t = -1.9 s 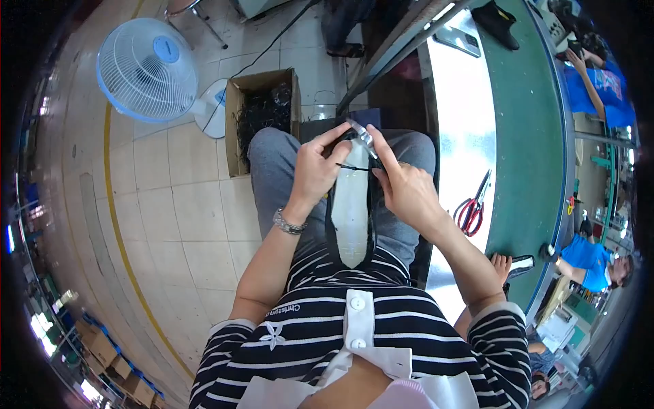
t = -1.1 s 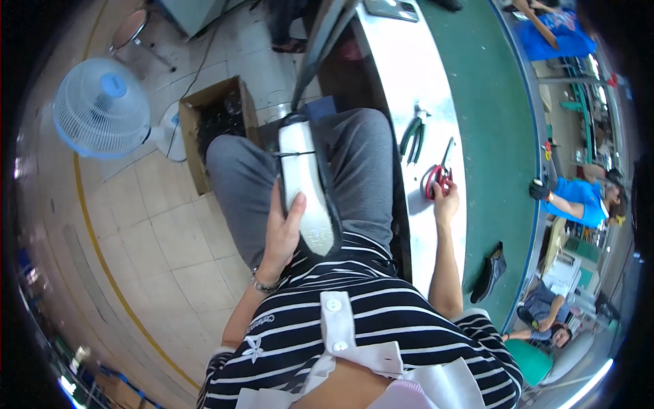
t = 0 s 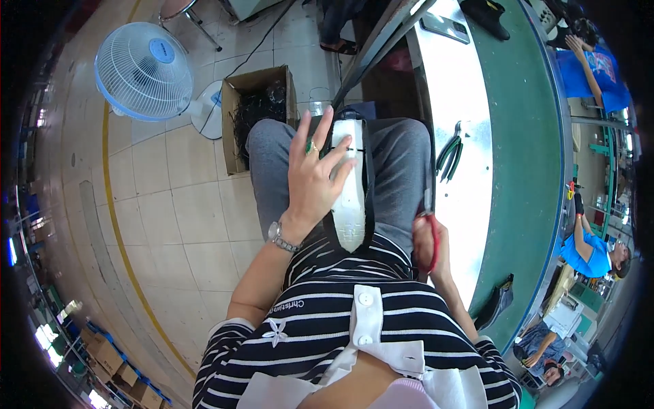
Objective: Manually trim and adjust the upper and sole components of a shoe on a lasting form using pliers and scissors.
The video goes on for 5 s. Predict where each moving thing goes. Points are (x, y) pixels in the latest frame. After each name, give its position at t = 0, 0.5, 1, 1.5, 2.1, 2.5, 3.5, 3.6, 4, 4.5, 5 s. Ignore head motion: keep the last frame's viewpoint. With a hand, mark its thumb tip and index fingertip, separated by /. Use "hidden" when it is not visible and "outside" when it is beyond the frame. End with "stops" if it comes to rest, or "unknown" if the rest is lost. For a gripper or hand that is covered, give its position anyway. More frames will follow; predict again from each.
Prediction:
black boot on last with white insole: (349, 184) (367, 183) (384, 190) (422, 140) (415, 143) (414, 146) (399, 138) stops
green-handled lasting pliers: (451, 151) (451, 151) (452, 147) (475, 179) (442, 161) (441, 163) (459, 137) (447, 142) (448, 137) (433, 139) (448, 130)
red-handled scissors: (429, 220) (468, 210) stops
black tie string: (342, 149) (218, 144) hidden hidden hidden hidden hidden hidden hidden hidden hidden
left hand: (350, 161)/(349, 138) (245, 119)/(235, 100) (334, 172)/(334, 133) (415, 130)/(420, 106) (398, 164)/(412, 109) (399, 168)/(416, 130) (403, 157)/(413, 124) (406, 158)/(417, 124) (405, 157)/(413, 126) (406, 157)/(413, 130) (384, 145)/(393, 115)
right hand: (413, 220)/(412, 231) (468, 207)/(480, 203) (450, 145)/(461, 145) (472, 174)/(466, 160) (434, 165)/(431, 134) (439, 180)/(444, 145) (448, 146)/(462, 120) (439, 150)/(452, 124) (442, 149)/(454, 117) (434, 156)/(445, 119) (437, 150)/(459, 109)

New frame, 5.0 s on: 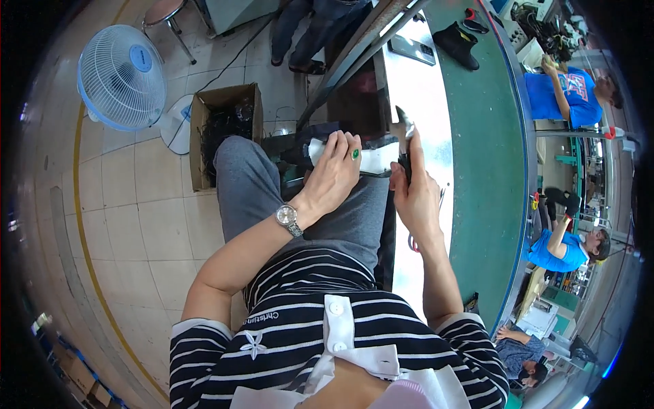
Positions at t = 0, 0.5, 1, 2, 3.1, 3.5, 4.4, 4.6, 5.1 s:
black boot on last with white insole: (360, 153) (358, 153) (354, 154) (346, 155) (305, 199) stops
green-handled lasting pliers: (407, 148) (372, 155) (362, 152) (359, 148) (321, 216) (323, 227) (324, 156) (322, 165) (312, 185)
left hand: (345, 164)/(355, 135) (348, 169)/(354, 147) (326, 169)/(336, 134) (324, 175)/(316, 113) (287, 215)/(280, 214) (294, 214)/(295, 193) (303, 188)/(299, 159) (303, 190)/(301, 160) (306, 204)/(298, 162)
right hand: (396, 168)/(418, 128) (379, 173)/(386, 130) (369, 173)/(385, 131) (362, 169)/(364, 132) (337, 236)/(311, 195) (332, 244)/(308, 207) (330, 176)/(306, 138) (338, 179)/(312, 144) (328, 201)/(306, 163)

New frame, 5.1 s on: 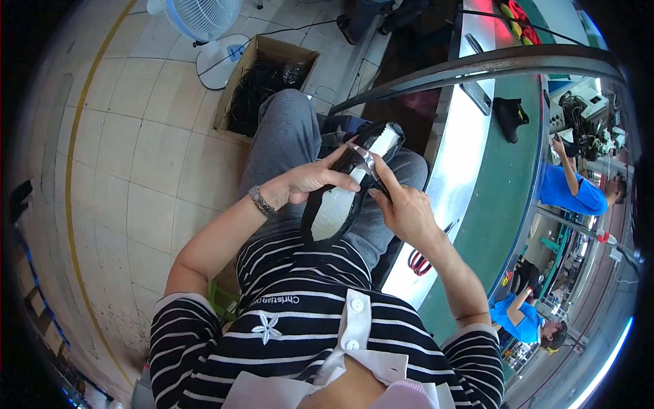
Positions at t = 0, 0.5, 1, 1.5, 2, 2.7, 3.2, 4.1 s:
green-handled lasting pliers: (372, 172) (367, 180) (355, 222) (373, 208) (345, 204) (371, 206) (336, 252) (367, 199)
left hand: (357, 187)/(351, 144) (349, 203)/(349, 146) (326, 177)/(343, 164) (343, 196)/(342, 159) (343, 215)/(341, 156) (333, 198)/(333, 164) (339, 241)/(336, 164) (332, 239)/(325, 177)
right hand: (377, 194)/(379, 150) (366, 204)/(372, 155) (387, 234)/(339, 211) (376, 233)/(359, 190) (361, 222)/(345, 182) (373, 239)/(378, 194) (353, 269)/(323, 256) (373, 233)/(375, 199)

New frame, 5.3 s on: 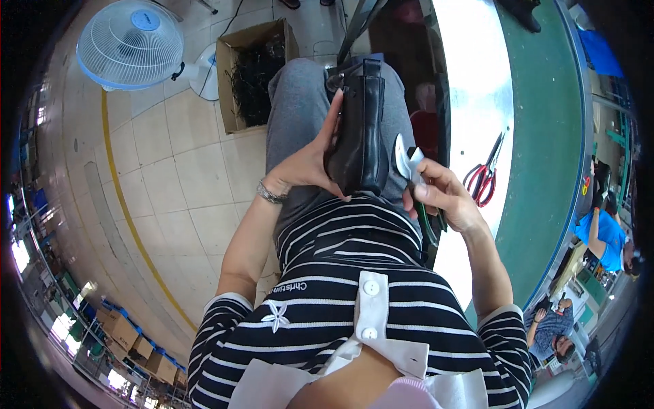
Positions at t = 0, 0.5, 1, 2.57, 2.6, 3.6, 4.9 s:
black boot on last with white insole: (360, 131) (358, 152) (357, 150) (366, 179) (368, 179) (545, 135) (552, 137)
black boot on last with white insole: (521, 12) (521, 12) (521, 12) (521, 12) (521, 12) (521, 12) (539, 55)
green-handled lasting pliers: (417, 186) (406, 208) (403, 206) (469, 155) (468, 153) (473, 156) (473, 156)
left hand: (349, 204)/(336, 90) (378, 129)/(362, 109) (378, 132)/(363, 121) (333, 107)/(380, 135) (338, 111)/(384, 136) (272, 96)/(275, 86) (340, 83)/(324, 52)
right hand: (413, 185)/(403, 181) (397, 197)/(402, 227) (382, 205)/(412, 230) (470, 157)/(478, 133) (467, 155)/(476, 130) (540, 150)/(528, 148) (571, 49)/(564, 47)

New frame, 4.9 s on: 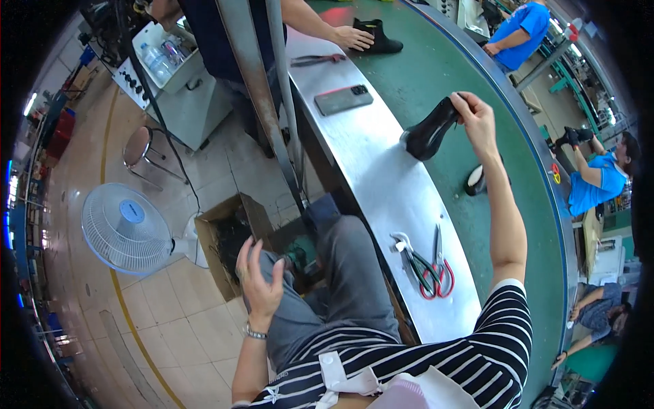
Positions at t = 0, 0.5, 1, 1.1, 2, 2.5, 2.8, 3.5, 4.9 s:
black boot on last with white insole: (431, 130) (347, 290) (262, 302) (268, 309) (290, 300) (289, 296) (289, 297) (292, 299) (288, 305)
green-handled lasting pliers: (414, 261) (414, 261) (418, 252) (417, 251) (316, 271) (324, 268) (328, 265) (312, 234) (411, 228)
left hand: (279, 263)/(259, 244) (347, 327)/(332, 263) (258, 322)/(261, 307) (258, 315)/(263, 302) (285, 258)/(271, 233) (276, 249)/(278, 237) (275, 250)/(275, 237) (276, 251)/(274, 237) (273, 279)/(269, 274)
right hand: (453, 96)/(449, 98) (360, 228)/(354, 219) (418, 264)/(428, 244) (419, 262)/(428, 243) (308, 282)/(306, 255) (317, 284)/(309, 252) (325, 282)/(312, 251) (306, 262)/(277, 226) (440, 279)/(450, 273)

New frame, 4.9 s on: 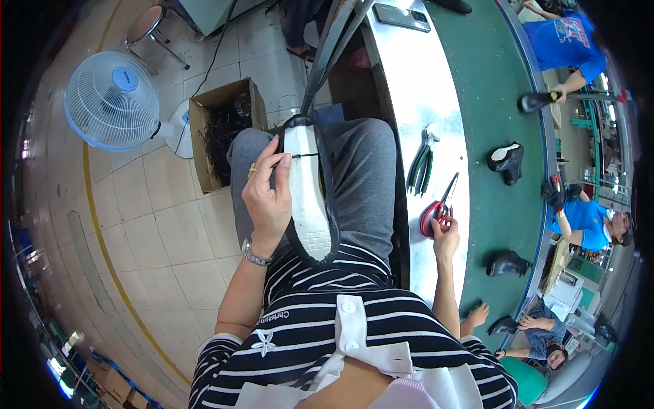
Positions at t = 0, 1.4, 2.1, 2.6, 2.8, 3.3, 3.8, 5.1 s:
black boot on last with white insole: (308, 190) (305, 191) (336, 176) (348, 120) (348, 117) (345, 137) (347, 137) (353, 130)
green-handled lasting pliers: (422, 161) (422, 161) (420, 149) (427, 177) (408, 156) (388, 154) (396, 141) (409, 111)
black tie string: (302, 155) (198, 149) hidden hidden hidden hidden hidden hidden
left hand: (289, 159)/(284, 154) (171, 162)/(167, 152) (363, 177)/(363, 149) (364, 100)/(358, 94) (362, 85)/(346, 87) (356, 162)/(361, 113) (357, 162)/(362, 123) (366, 152)/(364, 118)
right hand: (435, 222)/(445, 219) (438, 216)/(449, 213) (410, 149)/(431, 142) (424, 175)/(429, 159) (409, 163)/(407, 135) (384, 163)/(386, 136) (410, 167)/(404, 129) (399, 130)/(411, 89)

